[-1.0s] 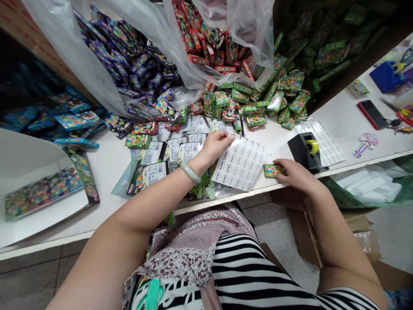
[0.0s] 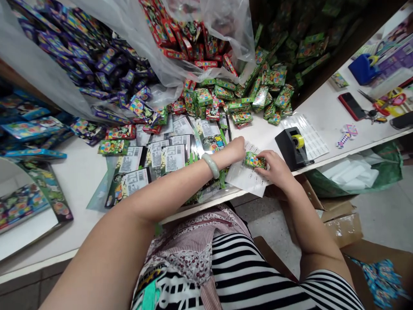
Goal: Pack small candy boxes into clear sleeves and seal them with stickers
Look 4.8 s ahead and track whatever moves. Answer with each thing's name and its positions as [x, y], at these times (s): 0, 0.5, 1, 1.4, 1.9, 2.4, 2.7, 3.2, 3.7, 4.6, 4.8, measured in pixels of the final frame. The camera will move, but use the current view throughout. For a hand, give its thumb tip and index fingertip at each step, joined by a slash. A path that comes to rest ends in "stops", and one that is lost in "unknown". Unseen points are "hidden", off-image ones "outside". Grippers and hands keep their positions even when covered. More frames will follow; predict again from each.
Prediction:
white sticker sheet: [247, 174] [251, 167] stops
clear sleeve with printed card: hidden hidden hidden hidden hidden [145, 218] [104, 253] [108, 260] [117, 254] [137, 237] [126, 230]
left hand: [244, 150]/[247, 145] [241, 173]/[244, 169] [244, 182]/[248, 175] [244, 173]/[257, 166] [207, 166]/[212, 147] [133, 194]/[129, 188] [88, 225]/[84, 217] [96, 225]/[108, 217] [108, 218]/[113, 211] [125, 206]/[120, 201] [96, 204]/[94, 198]
right hand: [257, 167]/[255, 159] [253, 162]/[251, 155] [274, 148]/[269, 144] [270, 148]/[268, 149] [251, 163]/[254, 167] [119, 245]/[135, 231] [76, 233]/[93, 225] [56, 244]/[93, 224] [74, 236]/[106, 215] [123, 202]/[116, 206] [185, 144]/[183, 139]

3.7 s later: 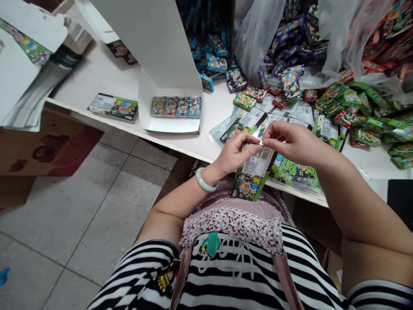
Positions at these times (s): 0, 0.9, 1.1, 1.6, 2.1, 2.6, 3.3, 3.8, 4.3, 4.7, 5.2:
clear sleeve with printed card: [253, 173] [256, 172] [245, 162] [250, 137] [259, 146] [261, 138] [262, 138] [259, 138] [266, 149] [269, 143] [259, 136]
green candy box: [366, 137] [366, 137] [366, 137] [368, 136] [315, 143] [315, 146] [303, 141] [300, 150] [302, 156] [305, 148] hidden
left hand: [262, 147]/[258, 144] [263, 145]/[259, 140] [244, 132]/[246, 128] [240, 127]/[230, 116] [253, 159]/[261, 131] [251, 155]/[260, 123] [253, 156]/[260, 123] [251, 158]/[257, 124] [255, 164]/[266, 130] [260, 163]/[265, 126] [251, 157]/[252, 119]
right hand: [255, 143]/[265, 144] [259, 142]/[260, 141] [319, 128]/[320, 123] [375, 134]/[376, 139] [314, 151]/[308, 147] [333, 147]/[329, 143] [305, 151]/[309, 133] [296, 158]/[304, 139] [301, 170]/[292, 146] [285, 161]/[294, 127] [284, 108]/[277, 109]

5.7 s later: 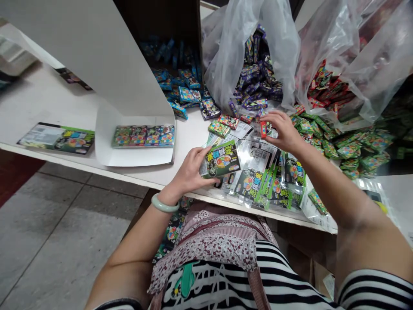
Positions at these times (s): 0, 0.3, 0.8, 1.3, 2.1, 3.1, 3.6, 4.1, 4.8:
clear sleeve with printed card: [220, 160] [225, 164] [227, 166] [225, 167] [228, 172] [235, 171] [230, 170] [234, 172] [233, 177]
red candy box: [268, 130] [271, 163] [269, 172] [258, 162] [267, 175] [266, 168] [267, 189] [266, 174] [260, 180]
left hand: [219, 182]/[213, 146] [222, 186]/[218, 150] [225, 191]/[221, 154] [222, 191]/[218, 154] [223, 191]/[223, 155] [229, 193]/[230, 157] [226, 191]/[225, 155] [227, 194]/[226, 157] [227, 197]/[229, 161]
right hand: [260, 139]/[257, 124] [279, 169]/[277, 148] [275, 175]/[271, 163] [249, 175]/[249, 165] [271, 190]/[261, 171] [265, 180]/[262, 162] [269, 198]/[262, 181] [263, 186]/[261, 168] [262, 191]/[257, 173]

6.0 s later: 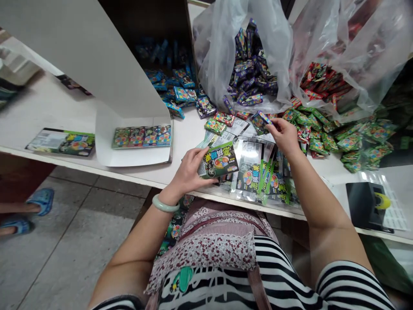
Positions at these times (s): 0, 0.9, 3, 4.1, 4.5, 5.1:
clear sleeve with printed card: [219, 161] [223, 166] [164, 141] [172, 141] [175, 138] [223, 161]
purple candy box: [261, 122] [265, 173] hidden hidden hidden hidden
blue candy box: hidden hidden hidden [195, 95] [226, 118] [266, 158]
bunch of blue candy boxes: [178, 91] [178, 91] [183, 100] [198, 116] stops
left hand: [218, 180]/[210, 146] [218, 185]/[215, 151] [152, 152]/[174, 137] [161, 149]/[175, 138] [172, 150]/[185, 134] [220, 183]/[215, 147]
right hand: [268, 126]/[265, 122] [263, 185]/[250, 157] [191, 123]/[180, 115] [197, 103]/[192, 90] [227, 117]/[229, 119] [267, 168]/[268, 149]

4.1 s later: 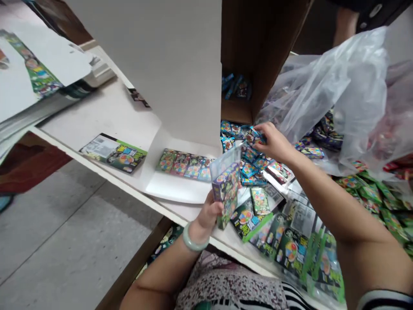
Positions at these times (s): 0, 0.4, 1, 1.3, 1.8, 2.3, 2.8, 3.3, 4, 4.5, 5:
clear sleeve with printed card: [226, 189] [233, 190] [276, 227] [274, 234] [286, 247] [291, 249] [307, 299] [305, 301] outside outside outside
blue candy box: [254, 136] [293, 179] [319, 227] [338, 253] [322, 269] hidden hidden hidden hidden hidden hidden
left hand: [218, 203]/[227, 182] [233, 212]/[239, 181] [267, 254]/[270, 208] [265, 257]/[272, 213] [274, 274]/[281, 222] [274, 265]/[279, 222] [304, 278]/[296, 240] [295, 254]/[293, 248] [320, 267]/[309, 260] [326, 298]/[316, 289] [318, 289]/[320, 280]
right hand: [254, 145]/[251, 130] [298, 183]/[291, 177] [319, 242]/[323, 216] [331, 272]/[330, 238] [316, 285]/[312, 244] [325, 278]/[324, 252] [332, 280]/[341, 257] [327, 270]/[319, 260] [338, 280]/[333, 270] [344, 309]/[335, 294] [335, 293]/[332, 292]

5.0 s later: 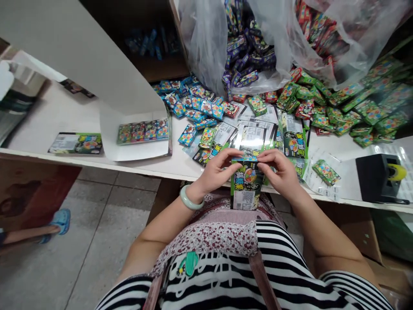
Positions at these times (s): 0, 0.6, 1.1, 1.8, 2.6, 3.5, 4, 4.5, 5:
clear sleeve with printed card: [246, 183] [250, 178] [250, 179] [255, 183] [248, 182] [141, 132] [145, 125] [138, 118] [138, 118]
left hand: [242, 164]/[244, 160] [240, 156]/[239, 153] [239, 156]/[240, 153] [252, 159]/[250, 159] [255, 158]/[248, 156] [144, 140]/[150, 130] [142, 132]/[148, 121] [166, 138]/[163, 125] [246, 173]/[245, 149]
right hand: [258, 165]/[257, 165] [346, 159]/[342, 157] [340, 162]/[339, 161] [278, 159]/[280, 160] [250, 155]/[256, 151] [218, 168]/[219, 169] [168, 158]/[163, 161] [201, 148]/[193, 139] [249, 149]/[249, 129]

